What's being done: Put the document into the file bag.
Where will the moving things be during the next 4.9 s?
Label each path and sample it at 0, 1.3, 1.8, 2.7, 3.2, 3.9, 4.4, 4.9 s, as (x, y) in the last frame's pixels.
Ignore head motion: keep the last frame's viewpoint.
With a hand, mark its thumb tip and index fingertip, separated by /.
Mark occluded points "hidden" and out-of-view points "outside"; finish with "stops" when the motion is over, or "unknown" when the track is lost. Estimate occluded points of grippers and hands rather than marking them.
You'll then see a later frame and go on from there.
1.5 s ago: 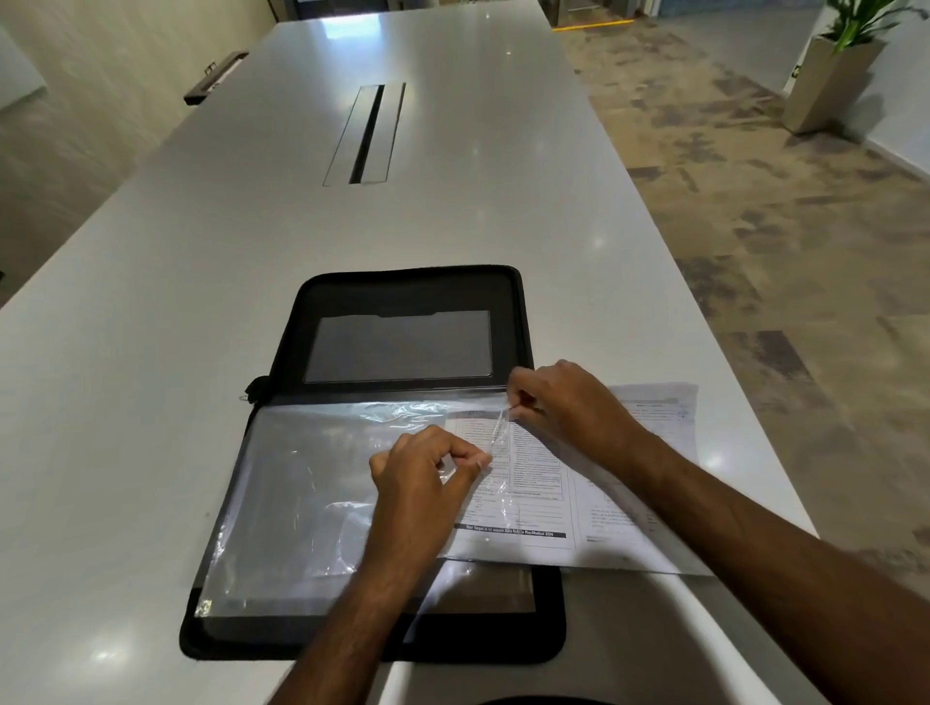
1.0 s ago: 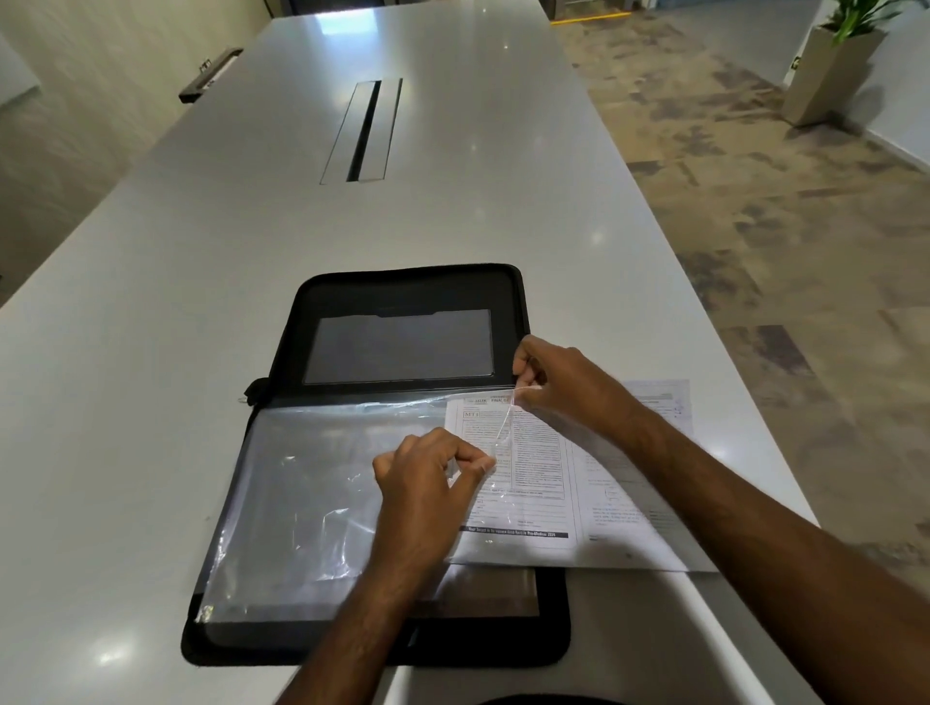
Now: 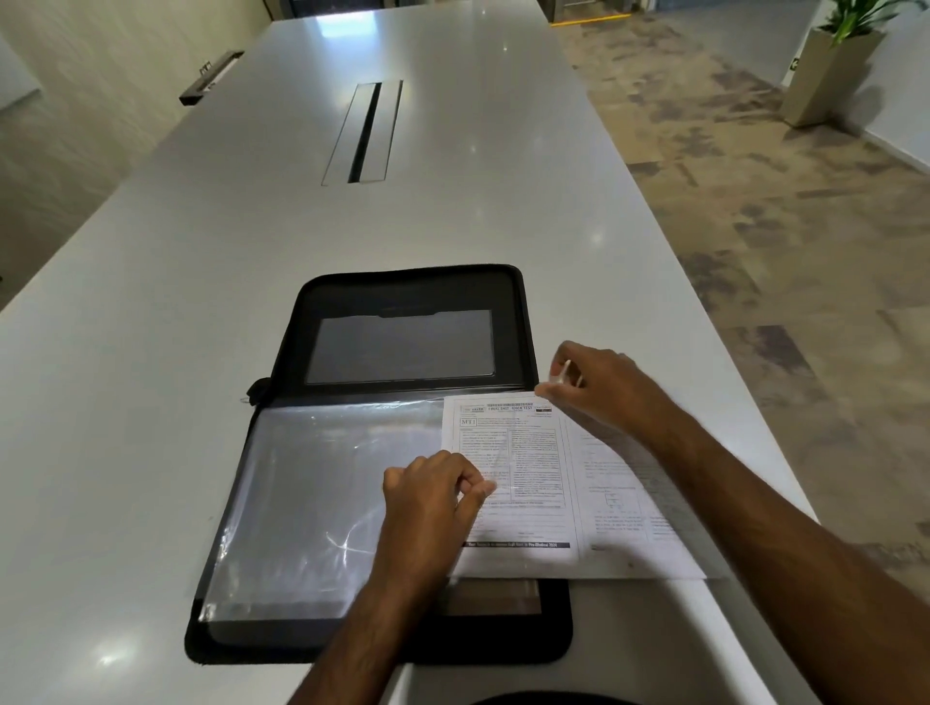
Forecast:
printed paper document: (570, 484) (547, 490) (510, 497) (456, 500) (424, 493) (371, 495) (344, 495) (326, 486)
left hand: (494, 475)/(477, 487) (476, 471)/(473, 489) (472, 474)/(474, 490) (467, 470)/(463, 493) (469, 469)/(466, 490) (472, 466)/(467, 484) (467, 464)/(466, 478) (410, 459)/(414, 439)
right hand: (535, 389)/(553, 375) (630, 445)/(632, 420) (602, 441)/(602, 440) (592, 458)/(594, 480) (559, 473)/(561, 484) (506, 470)/(513, 484) (489, 470)/(493, 491) (514, 431)/(510, 433)

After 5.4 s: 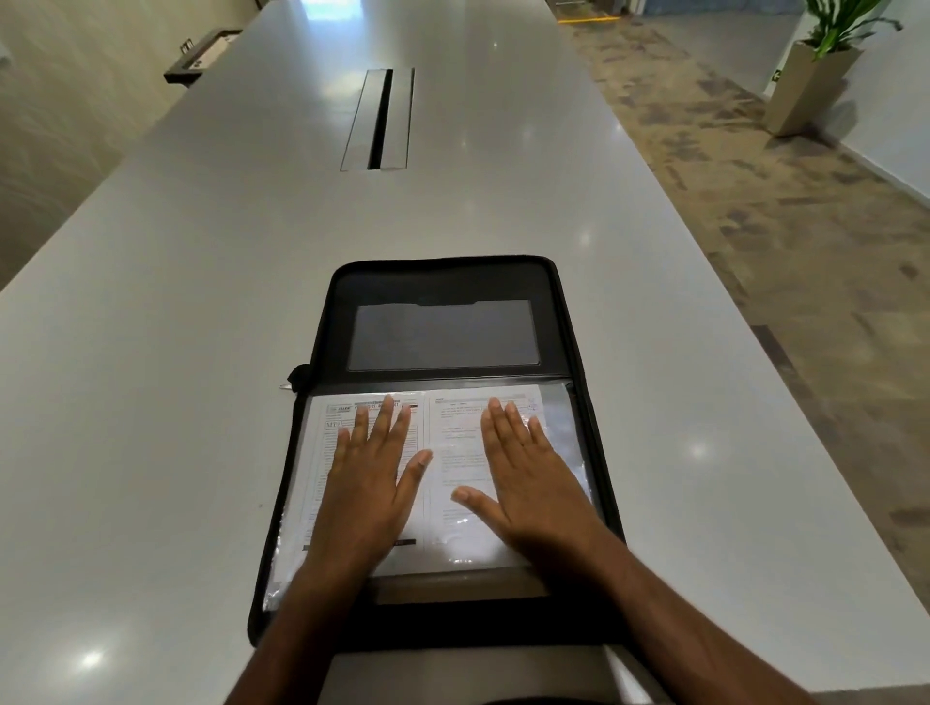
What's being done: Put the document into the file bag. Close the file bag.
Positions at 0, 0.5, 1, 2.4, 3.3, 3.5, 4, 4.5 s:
maroon and black zippered file bag: (443, 429) (443, 429) (446, 434) (467, 427) (471, 448) (475, 446) (471, 435) (490, 435)
left hand: (426, 458)/(400, 400) (363, 451)/(334, 402) (312, 348)/(296, 349) (307, 368)/(311, 356) (394, 365)/(396, 340) (422, 358)/(413, 337) (399, 379)/(387, 357) (402, 436)/(372, 400)
right hand: (459, 488)/(488, 412) (537, 468)/(583, 399) (562, 354)/(577, 364) (623, 335)/(606, 338) (482, 496)/(491, 436) (454, 563)/(452, 483) (524, 519)/(513, 487) (596, 444)/(567, 400)

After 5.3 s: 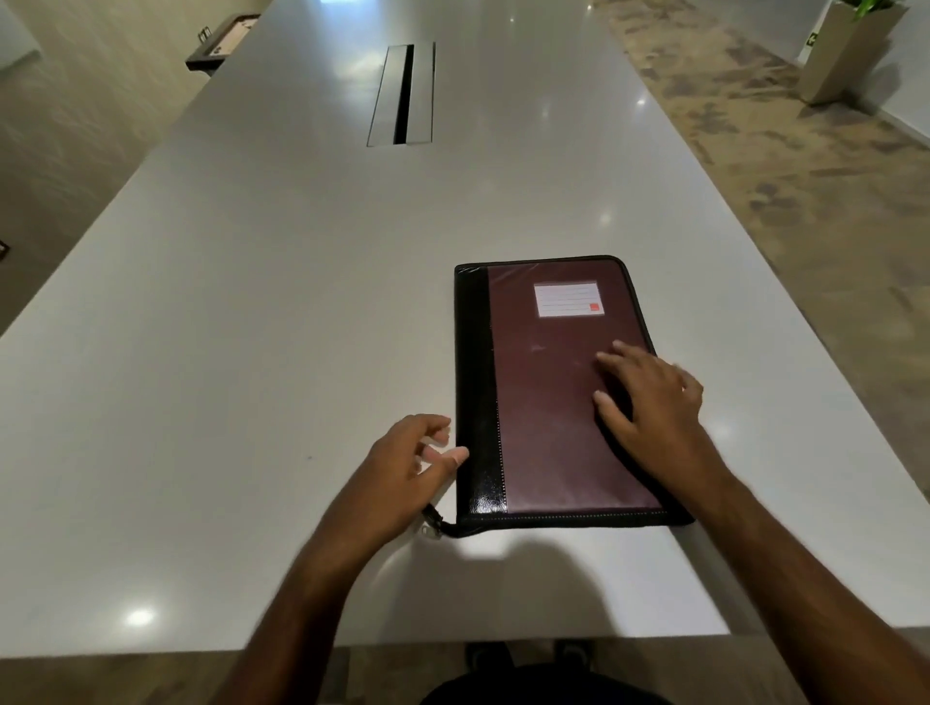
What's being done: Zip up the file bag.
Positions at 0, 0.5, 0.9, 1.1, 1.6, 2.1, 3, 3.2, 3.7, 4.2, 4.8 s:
maroon and black zippered file bag: (559, 385) (563, 387) (562, 388) (562, 388) (564, 390) (565, 390) (570, 394) (572, 393) (568, 391) (576, 393) (576, 392)
left hand: (460, 446)/(455, 423) (420, 538)/(440, 522) (431, 555)/(449, 551) (435, 552)/(444, 550) (426, 535)/(437, 533) (423, 534)/(431, 535) (423, 538)/(433, 539) (422, 538)/(430, 539) (429, 526)/(453, 501) (659, 533)/(658, 491) (644, 516)/(644, 505)
right hand: (600, 393)/(596, 361) (455, 572)/(470, 557) (434, 564)/(462, 550) (438, 558)/(465, 557) (478, 541)/(502, 553) (533, 535)/(556, 554) (639, 544)/(656, 561) (674, 549)/(692, 562) (695, 529)/(718, 547) (700, 525)/(731, 543) (720, 489)/(745, 508)

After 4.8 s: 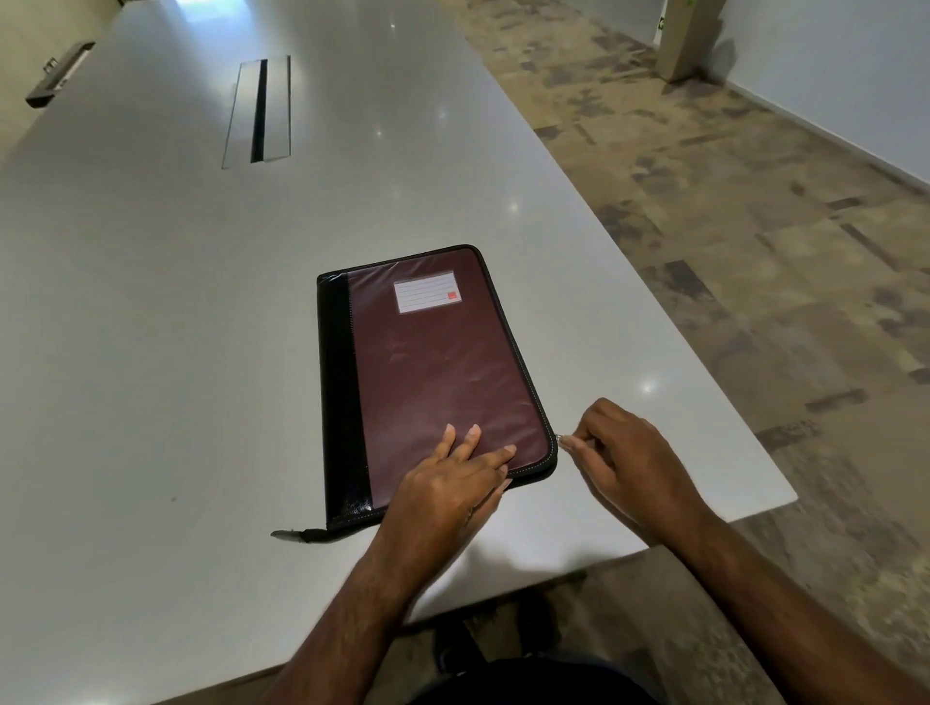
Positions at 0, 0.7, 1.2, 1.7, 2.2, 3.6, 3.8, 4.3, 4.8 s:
left hand: (501, 480)/(501, 470) (500, 481)/(502, 467) (498, 480)/(500, 470) (493, 479)/(495, 473) (496, 477)/(494, 476) (492, 240)/(479, 248) (480, 240)/(473, 244) (466, 232)/(459, 236) (412, 240)/(398, 250)
right hand: (566, 440)/(586, 452) (546, 382)/(565, 393) (526, 345)/(547, 352) (511, 305)/(529, 312) (502, 277)/(518, 283) (495, 242)/(492, 246) (506, 250)/(504, 264) (478, 264)/(495, 280) (478, 267)/(496, 278)

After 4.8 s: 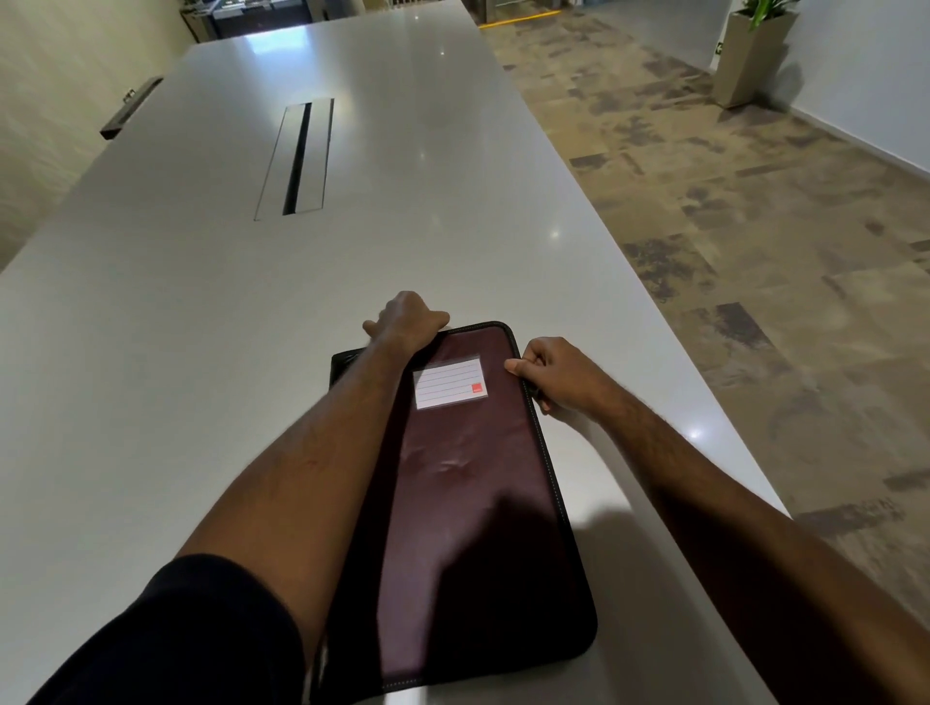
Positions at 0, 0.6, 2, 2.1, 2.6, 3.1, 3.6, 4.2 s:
maroon and black zippered file bag: (453, 491) (453, 490) (444, 493) (445, 493) (397, 487) (226, 494) (123, 530) (111, 540)
left hand: (437, 320)/(422, 328) (350, 340)/(333, 347) (336, 483)/(326, 478) (336, 483)/(323, 475) (282, 475)/(273, 466) (122, 487)/(124, 477) (19, 523)/(34, 511) (11, 536)/(26, 522)
right hand: (509, 361)/(529, 376) (508, 362)/(531, 376) (544, 476)/(551, 487) (544, 479)/(542, 485) (500, 474)/(504, 440) (339, 474)/(313, 452) (225, 526)/(216, 498) (186, 549)/(184, 520)

